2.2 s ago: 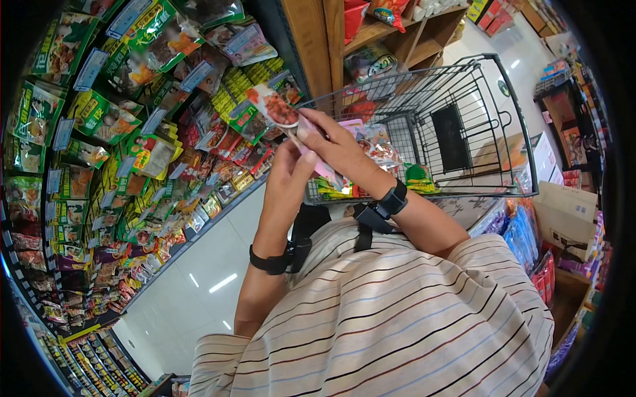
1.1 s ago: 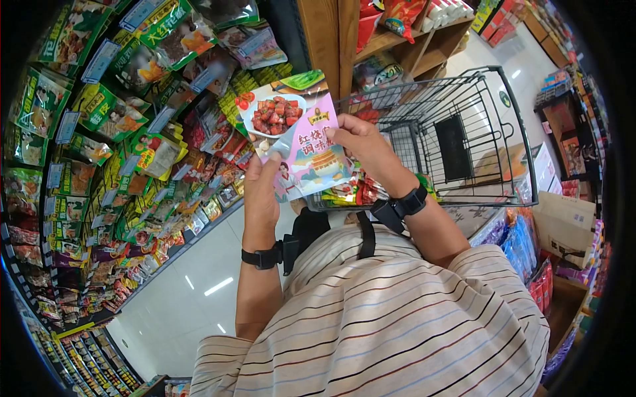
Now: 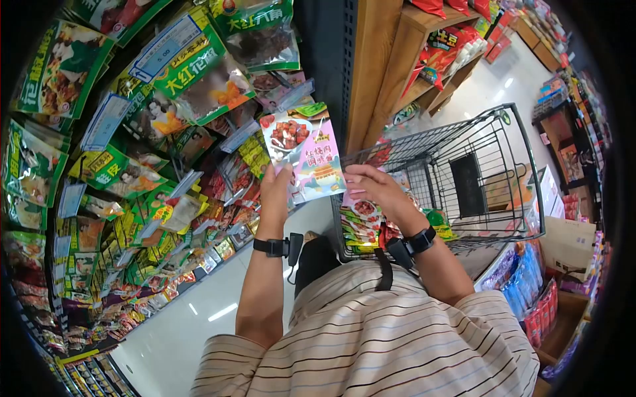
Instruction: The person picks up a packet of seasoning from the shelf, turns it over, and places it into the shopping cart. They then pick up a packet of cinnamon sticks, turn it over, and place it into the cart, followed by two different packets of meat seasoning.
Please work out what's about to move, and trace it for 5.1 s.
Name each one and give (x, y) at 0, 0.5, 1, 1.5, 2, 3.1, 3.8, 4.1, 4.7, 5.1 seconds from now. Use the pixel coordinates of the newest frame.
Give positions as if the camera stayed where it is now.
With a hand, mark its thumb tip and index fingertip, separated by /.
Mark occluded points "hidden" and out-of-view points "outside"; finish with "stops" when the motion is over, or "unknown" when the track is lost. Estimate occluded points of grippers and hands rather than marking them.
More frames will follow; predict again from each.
pink braised pork seasoning packet: (303, 154) (297, 129) (293, 122) (285, 106) (279, 94) stops
left hand: (289, 164)/(290, 161) (281, 140)/(282, 136) (275, 131)/(278, 134) (279, 128)/(270, 122) (297, 178)/(293, 172) (361, 238)/(356, 236) (354, 240)/(352, 240) stops
right hand: (359, 178)/(349, 171) (358, 175)/(350, 170) (358, 175)/(351, 171) (374, 183)/(367, 182) (390, 197)/(381, 198) (422, 211)/(418, 214) (395, 222)/(391, 218) (404, 212)/(406, 212) (413, 206)/(413, 208) (412, 203)/(411, 207)

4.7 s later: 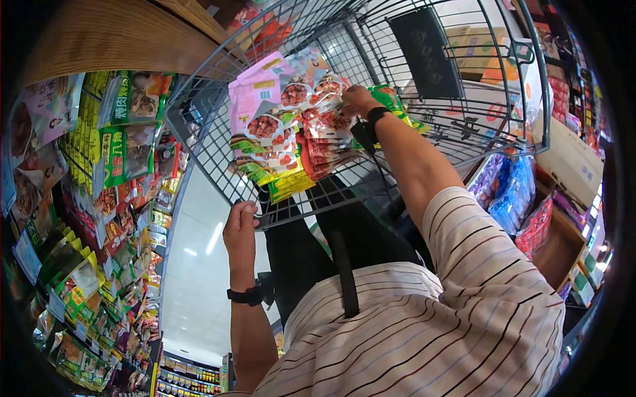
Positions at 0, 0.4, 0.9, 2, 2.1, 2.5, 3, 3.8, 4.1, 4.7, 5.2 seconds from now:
red and white mapo tofu seasoning packet: (324, 83) (324, 87) (358, 163) (215, 363) (213, 366) (209, 365) outside (189, 380) (195, 376) (200, 367) (193, 369)
left hand: (247, 207)/(253, 205) (248, 207)/(253, 204) (296, 223)/(261, 179) (174, 344)/(181, 303) (173, 347)/(180, 306) (163, 345)/(173, 308) (167, 379)/(135, 319) (158, 348)/(155, 311) (158, 351)/(155, 316) (156, 341)/(159, 317) (159, 357)/(156, 326)
right hand: (342, 95)/(342, 96) (338, 93)/(338, 97) (375, 118)/(352, 125) (310, 329)/(271, 292) (306, 334)/(267, 293) (290, 343)/(250, 289) (281, 375)/(232, 330) outside/(230, 356) (245, 380)/(230, 341) (247, 346)/(237, 326) (243, 327)/(240, 318)

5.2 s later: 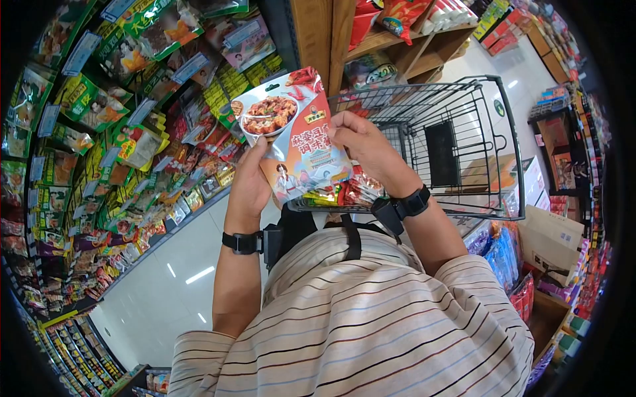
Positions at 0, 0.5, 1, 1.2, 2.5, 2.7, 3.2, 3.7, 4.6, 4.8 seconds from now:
red and white mapo tofu seasoning packet: (293, 134) (287, 132) (283, 136) (279, 134) (221, 108) (218, 104) (228, 96) (207, 129) (218, 157) (215, 157)
left hand: (260, 136)/(277, 127) (257, 143)/(270, 133) (256, 144)/(267, 136) (251, 139)/(263, 130) (197, 103)/(205, 100) (194, 99)/(202, 96) (208, 104)/(213, 100) (210, 119)/(234, 100) (212, 144)/(237, 119) (212, 144)/(236, 117)
right hand: (331, 133)/(330, 133) (326, 132)/(326, 132) (309, 132)/(305, 128) (305, 131)/(300, 125) (236, 99)/(236, 99) (233, 94)/(233, 93) (240, 96)/(241, 92) (218, 161)/(212, 150) (264, 141)/(250, 129) (269, 136)/(251, 123)

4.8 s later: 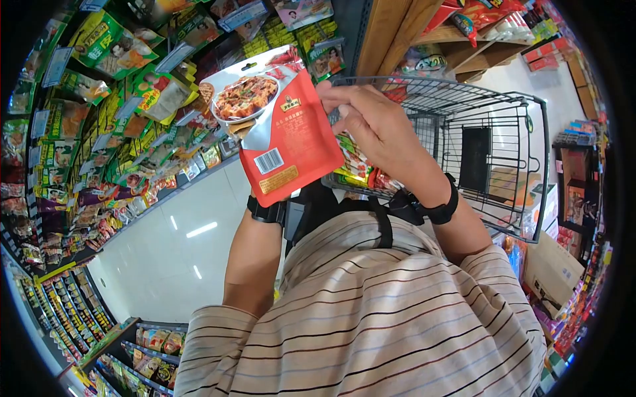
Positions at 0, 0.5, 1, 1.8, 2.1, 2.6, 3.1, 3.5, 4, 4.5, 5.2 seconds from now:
red and white mapo tofu seasoning packet: (276, 124) (265, 123) (257, 114) (262, 63) (255, 51) (257, 48) (257, 41) (251, 33) (245, 19) stops
left hand: (279, 109)/(307, 81) (274, 107)/(294, 83) (256, 99)/(280, 86) (229, 50)/(236, 50) (219, 38)/(226, 38) (219, 36)/(226, 37) (218, 30)/(225, 33) (217, 19)/(223, 22) (219, 32)/(215, 32) (298, 138)/(296, 142) (302, 161)/(296, 167)
right hand: (349, 114)/(331, 93) (330, 98)/(310, 84) (272, 98)/(274, 82) (270, 40)/(269, 44) (262, 29)/(263, 34) (264, 28)/(267, 35) (264, 22)/(262, 23) (264, 13)/(265, 12) (327, 82)/(320, 87) (361, 149)/(352, 152) (433, 148)/(433, 152)

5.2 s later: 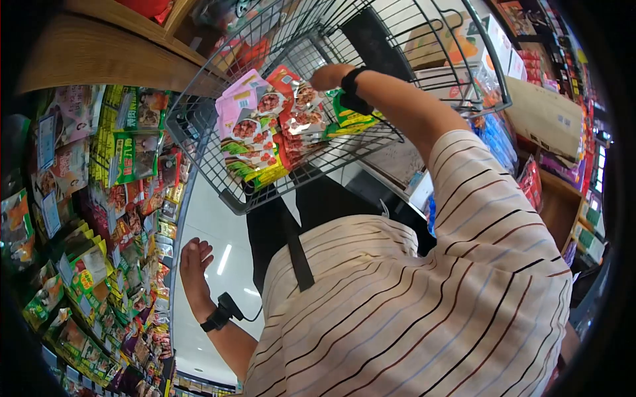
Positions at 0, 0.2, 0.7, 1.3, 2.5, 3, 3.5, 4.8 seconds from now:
green and yellow stew spice packet: (348, 109) (348, 109) (344, 102) (346, 97) (173, 265) (152, 265) (158, 264) (199, 252)
left hand: (191, 244)/(198, 240) (196, 238)/(203, 237) (196, 224)/(204, 226) (190, 222)/(197, 218) (157, 264)/(151, 244) (150, 275)/(146, 256) (157, 280)/(153, 268) (188, 274)/(191, 270)
right hand: (314, 83)/(320, 84) (330, 110)/(331, 112) (337, 121)/(340, 121) (341, 80)/(344, 80) (212, 173)/(163, 148) (173, 214)/(164, 209) (176, 208)/(174, 212) (213, 212)/(207, 206)

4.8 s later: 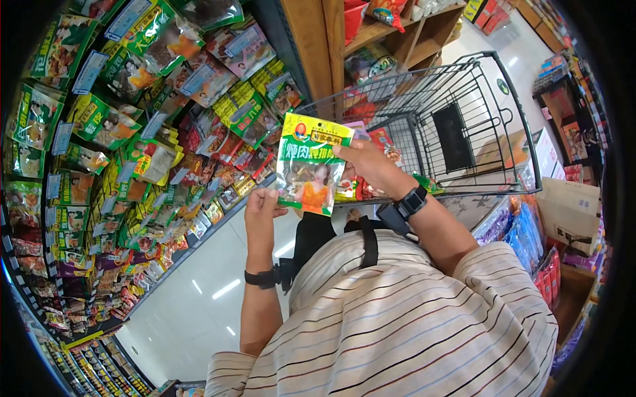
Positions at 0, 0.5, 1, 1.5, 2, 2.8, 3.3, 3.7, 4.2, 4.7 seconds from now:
green and yellow stew spice packet: (311, 165) (300, 165) (300, 160) (285, 149) (275, 142) (261, 130) (278, 122) (298, 134) (305, 147) (308, 144)
left hand: (272, 191)/(273, 194) (282, 176)/(282, 168) (285, 163)/(287, 156) (275, 152)/(278, 148) (268, 144)/(270, 140) (255, 133)/(257, 130) (268, 121)/(271, 118) (257, 72)/(256, 70) (262, 61)/(259, 45) (253, 54)/(244, 44)
right hand: (336, 150)/(327, 151) (319, 151)/(323, 162) (319, 151)/(312, 152) (305, 140)/(302, 145) (296, 131)/(294, 134) (296, 121)/(292, 124) (296, 117)/(292, 120) (315, 129)/(311, 131) (322, 145)/(318, 147) (325, 143)/(320, 146)

